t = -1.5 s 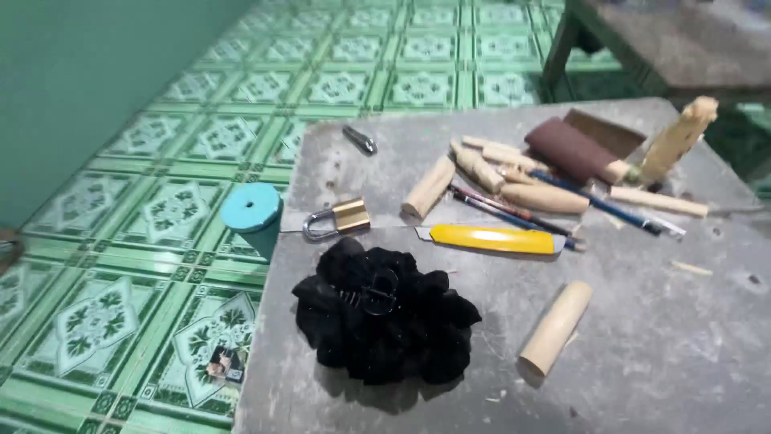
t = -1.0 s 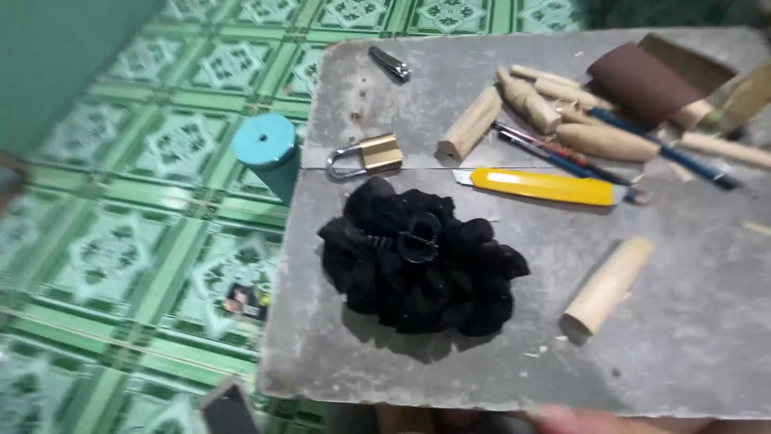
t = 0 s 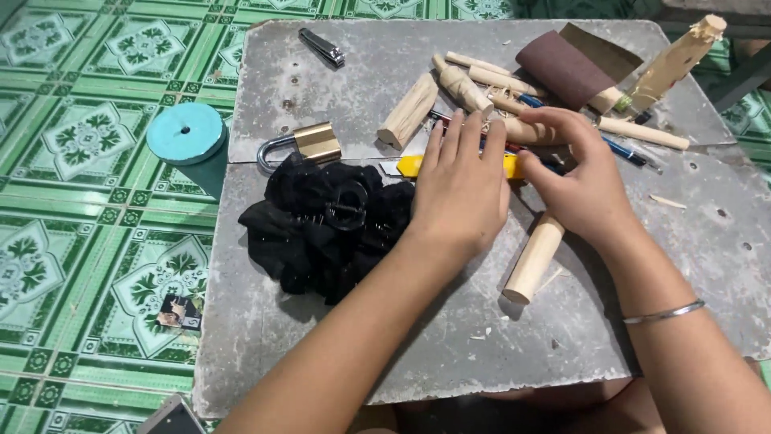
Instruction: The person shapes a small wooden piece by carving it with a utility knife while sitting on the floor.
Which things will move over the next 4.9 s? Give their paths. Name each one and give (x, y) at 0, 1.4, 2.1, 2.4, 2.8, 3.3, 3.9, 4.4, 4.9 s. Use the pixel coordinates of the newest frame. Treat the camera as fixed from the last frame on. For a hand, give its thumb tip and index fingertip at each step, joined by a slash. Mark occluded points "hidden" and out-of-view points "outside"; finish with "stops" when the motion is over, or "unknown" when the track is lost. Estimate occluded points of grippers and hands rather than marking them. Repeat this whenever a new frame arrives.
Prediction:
yellow utility knife: (464, 166) (463, 114) (514, 139) (589, 92) (600, 92) (645, 87) (578, 125) (563, 133) (564, 137)
tapered carved wooden piece: (536, 130) (561, 96) (482, 117) (488, 137) (487, 130) (478, 128) (489, 127) (498, 121) (486, 116)
left hand: (497, 177)/(495, 120) (475, 89)/(507, 105) (525, 108)/(562, 106) (503, 98)/(531, 79) (511, 128)/(474, 90) (472, 93)/(485, 95) (551, 141)/(477, 69) (551, 148)/(517, 72) (547, 154)/(489, 57)
right hand: (529, 160)/(529, 119) (577, 118)/(583, 97) (515, 188)/(521, 162) (590, 121)/(578, 121) (611, 97)/(594, 90) (657, 86)/(636, 85) (609, 109)/(588, 107) (588, 120)/(570, 115) (583, 118)/(556, 115)

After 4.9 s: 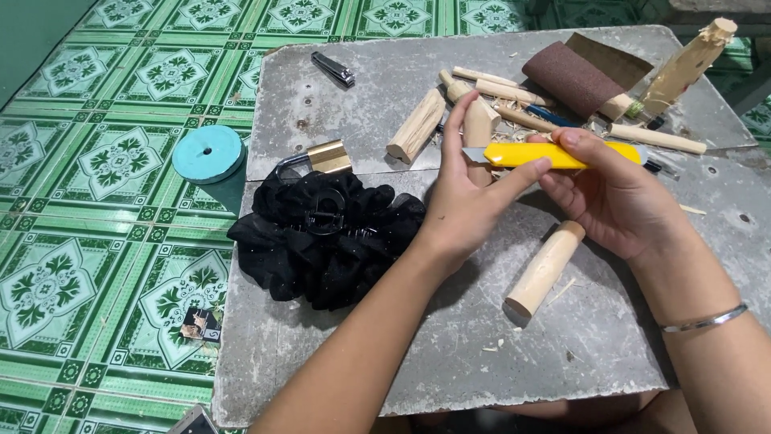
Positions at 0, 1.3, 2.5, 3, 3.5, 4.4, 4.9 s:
tapered carved wooden piece: (478, 142) (474, 150) stops
left hand: (538, 175)/(476, 89) (530, 170)/(488, 100) (513, 157)/(475, 104) (523, 171)/(488, 107) (520, 160)/(479, 99) (528, 170)/(492, 105) (524, 168)/(488, 106)
right hand: (571, 138)/(546, 136) (576, 136)/(567, 127) (573, 133)/(568, 115) (571, 138)/(564, 125) (563, 146)/(545, 135) (577, 137)/(565, 124) (572, 136)/(557, 127)

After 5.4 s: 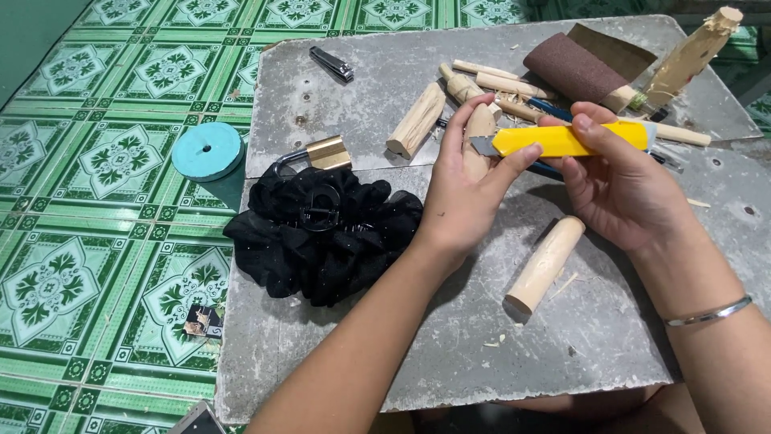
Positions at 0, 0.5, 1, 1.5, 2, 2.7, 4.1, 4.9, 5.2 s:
yellow utility knife: (566, 140) (567, 131) (563, 141) (563, 135) (601, 118) (606, 121) (565, 145) (565, 139) (560, 146)
tapered carved wooden piece: (478, 141) (475, 141) (466, 138) (474, 144) (496, 136) (426, 176) stops
thick cylindrical wooden dowel: (545, 266) (545, 266) (545, 266) (545, 266) (545, 266) (545, 266) (486, 136) (482, 145) (477, 135)
left hand: (531, 158)/(495, 93) (519, 140)/(492, 100) (528, 157)/(461, 88) (523, 147)/(492, 101) (499, 167)/(502, 101) (595, 270)/(564, 187) (541, 170)/(475, 92) (528, 157)/(489, 96) (529, 172)/(465, 76)
right hand: (586, 127)/(578, 107) (589, 123)/(587, 103) (581, 124)/(567, 112) (585, 121)/(571, 111) (631, 104)/(622, 96) (636, 108)/(623, 101) (589, 119)/(569, 113) (590, 120)/(577, 105) (581, 123)/(561, 112)

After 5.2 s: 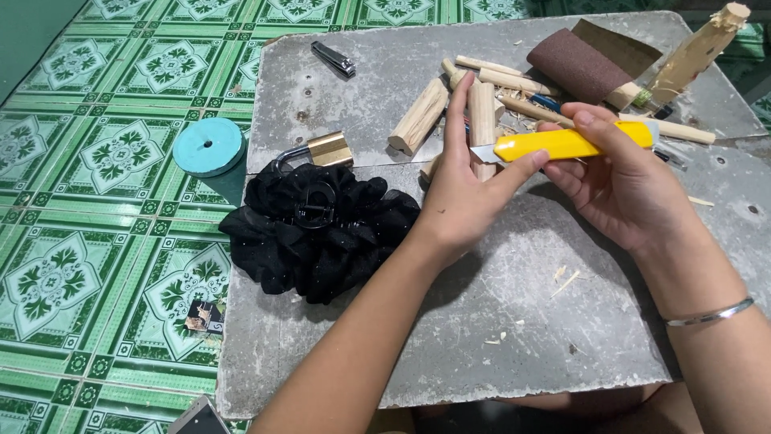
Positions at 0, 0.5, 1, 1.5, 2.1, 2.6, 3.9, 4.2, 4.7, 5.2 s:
left hand: (534, 168)/(470, 70) (535, 167)/(482, 72) (534, 166)/(485, 76) (533, 166)/(475, 81) (528, 147)/(464, 83) (529, 163)/(479, 83) (523, 157)/(458, 86) (525, 151)/(471, 86) (527, 159)/(486, 86) (514, 153)/(479, 89)
right hand: (589, 118)/(567, 107) (592, 117)/(576, 102) (593, 117)/(580, 102) (590, 117)/(580, 101) (593, 115)/(585, 100) (588, 121)/(577, 106) (583, 124)/(572, 114) (589, 123)/(577, 110) (592, 116)/(564, 118) (611, 125)/(596, 127)

